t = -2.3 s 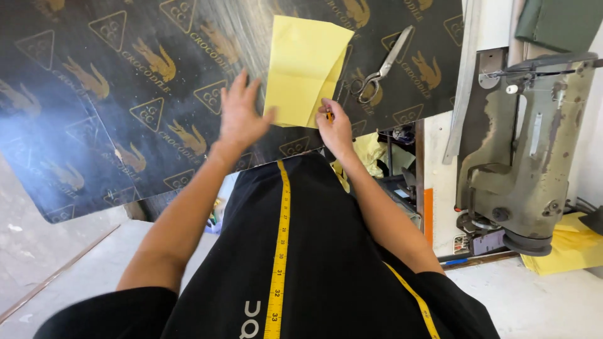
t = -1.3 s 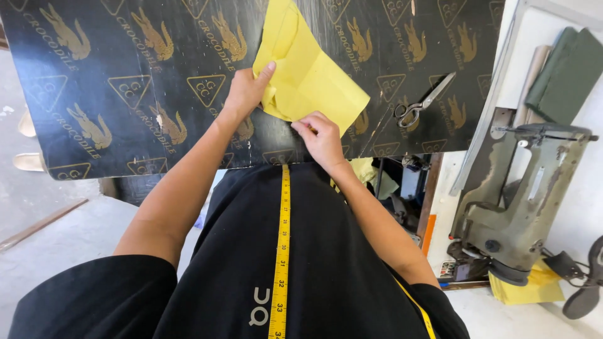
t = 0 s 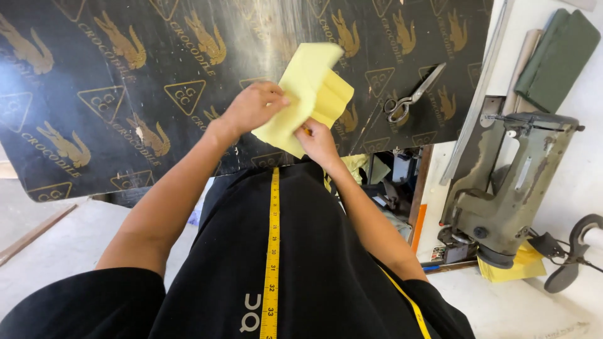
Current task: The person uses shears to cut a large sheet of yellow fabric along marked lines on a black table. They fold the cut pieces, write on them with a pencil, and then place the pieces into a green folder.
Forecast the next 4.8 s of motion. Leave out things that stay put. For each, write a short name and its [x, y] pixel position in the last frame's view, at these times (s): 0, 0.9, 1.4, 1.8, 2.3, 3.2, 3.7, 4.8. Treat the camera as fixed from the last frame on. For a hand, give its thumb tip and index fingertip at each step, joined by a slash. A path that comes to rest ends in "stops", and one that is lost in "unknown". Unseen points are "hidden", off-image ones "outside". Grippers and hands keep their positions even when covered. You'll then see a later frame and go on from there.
folded yellow sheet: [306, 96] [324, 79] outside outside outside outside stops
left hand: [285, 97]/[283, 95] [288, 90]/[284, 84] [341, 43]/[340, 37] [332, 31]/[312, 5] [331, 30]/outside [330, 27]/outside stops
right hand: [292, 127]/[292, 123] [334, 139]/[331, 135] [378, 128]/[372, 119] [358, 32]/[348, 24] outside outside [326, 2]/[323, 7] outside/[327, 2]

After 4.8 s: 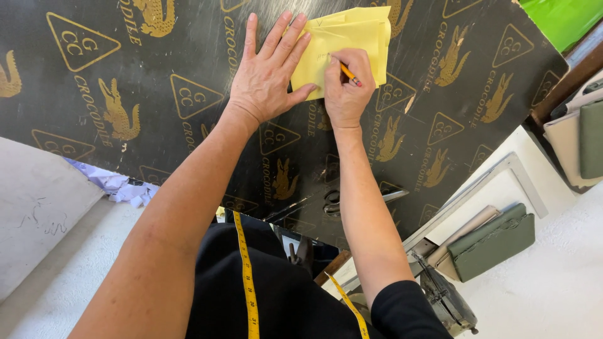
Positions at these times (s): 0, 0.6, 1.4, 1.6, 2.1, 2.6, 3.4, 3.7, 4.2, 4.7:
folded yellow sheet: [341, 45] [341, 45] [340, 46] [338, 47] [340, 50] [341, 54] [342, 58] [343, 61] [304, 113] [296, 124]
orange pencil: [348, 73] [347, 73] [352, 74] [354, 73] [366, 74] [366, 105] [359, 99] [358, 100] [304, 163] [285, 163]
left hand: [320, 85]/[309, 32] [320, 83]/[309, 32] [318, 84]/[308, 32] [317, 84]/[309, 32] [318, 85]/[310, 30] [318, 86]/[310, 31] [318, 86]/[310, 33] [319, 86]/[312, 34] [276, 136]/[281, 88] [266, 144]/[270, 97]
right hand: [335, 58]/[329, 61] [336, 57]/[330, 59] [342, 58]/[335, 63] [343, 56]/[336, 59] [359, 62]/[353, 64] [364, 87]/[362, 76] [358, 85]/[358, 73] [358, 87]/[358, 73] [301, 147]/[300, 142] [282, 148]/[276, 147]

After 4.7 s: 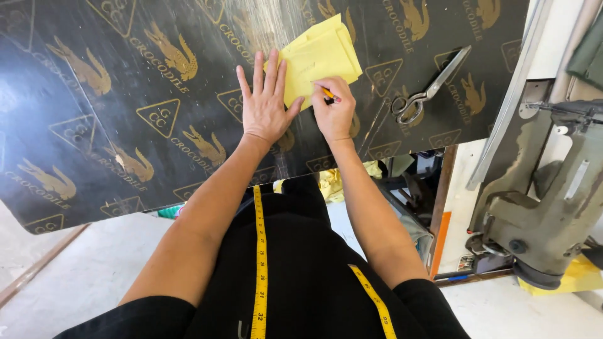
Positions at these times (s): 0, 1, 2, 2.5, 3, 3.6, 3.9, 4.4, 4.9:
folded yellow sheet: [317, 60] [319, 66] [501, 62] [590, 55] outside outside outside outside outside
orange pencil: [328, 94] [376, 205] outside outside outside outside outside [583, 61] outside
folded green fabric: [588, 47] [588, 47] outside outside outside outside outside outside outside
folded beige fabric: [575, 87] [575, 87] [575, 87] [575, 87] [575, 87] [575, 87] [575, 87] outside outside
left hand: [306, 94]/[284, 56] [304, 91]/[278, 42] [449, 87]/[438, 80] [531, 77]/[515, 76] outside outside/[602, 30] outside outside outside/[587, 38]
right hand: [318, 85]/[312, 86] [365, 194]/[360, 196] outside outside outside outside outside [587, 64]/[596, 62] outside

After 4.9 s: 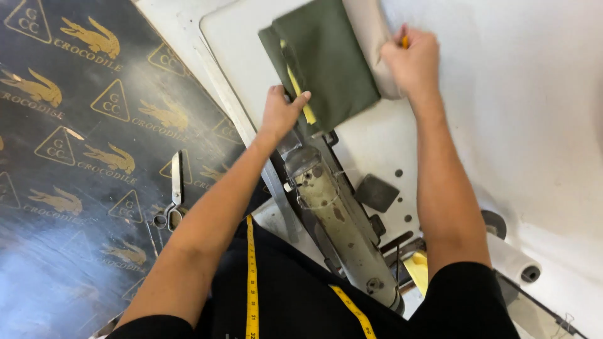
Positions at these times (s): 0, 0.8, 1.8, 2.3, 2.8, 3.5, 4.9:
folded yellow sheet: [301, 97] [271, 124] outside hidden hidden hidden hidden
orange pencil: [404, 40] [356, 109] [214, 194] [188, 257] hidden hidden [278, 180]
folded green fabric: [322, 66] [231, 64] outside hidden hidden hidden hidden
folded beige fabric: [371, 42] [293, 61] outside hidden hidden hidden hidden
black crocodile-print board: [89, 165] [89, 165] [89, 165] [89, 165] [89, 165] [89, 165] [19, 222]
dark angular pad: hidden hidden outside hidden hidden [297, 105] [246, 55]
left hand: [304, 89]/[290, 84] [279, 71]/[257, 61] outside unknown
right hand: [390, 49]/[397, 56] [341, 97]/[335, 93] [203, 188]/[197, 179] [184, 262]/[185, 251] [233, 276]/[235, 266] [294, 206]/[298, 199] [261, 191]/[280, 173]

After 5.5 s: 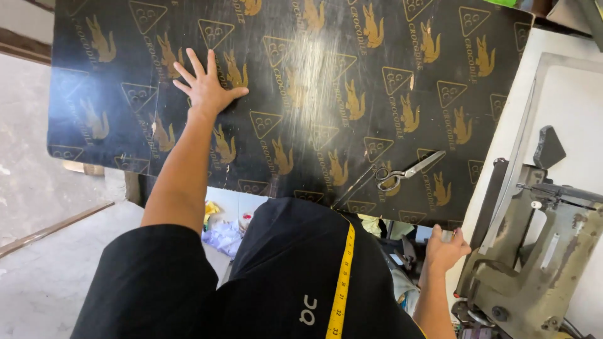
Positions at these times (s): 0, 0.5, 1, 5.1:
metal tailor's shears: [407, 173] [407, 173] [419, 173] [480, 224]
black crocodile-print board: [287, 104] [306, 100] [327, 91] [327, 91]
left hand: [245, 88]/[205, 52] [248, 89]/[210, 45] [277, 139]/[264, 118] [200, 202]/[208, 193]
right hand: [439, 226]/[458, 232] [417, 232]/[428, 229] [416, 181]/[421, 178] [371, 270]/[367, 264]

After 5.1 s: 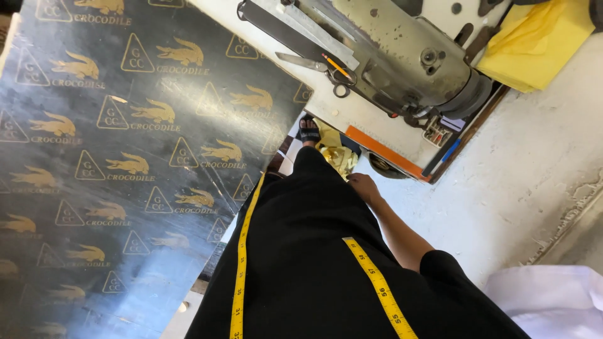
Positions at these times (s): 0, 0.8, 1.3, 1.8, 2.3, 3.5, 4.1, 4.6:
left hand: [173, 330]/[175, 315] [238, 205]/[239, 190] [226, 206]/[225, 196] [221, 200]/[222, 191] [202, 196]/[209, 191] [207, 197]/[216, 195] [206, 199]/[211, 195] [188, 176]/[191, 170]
right hand: [347, 178]/[345, 173] [339, 244]/[323, 228] unknown

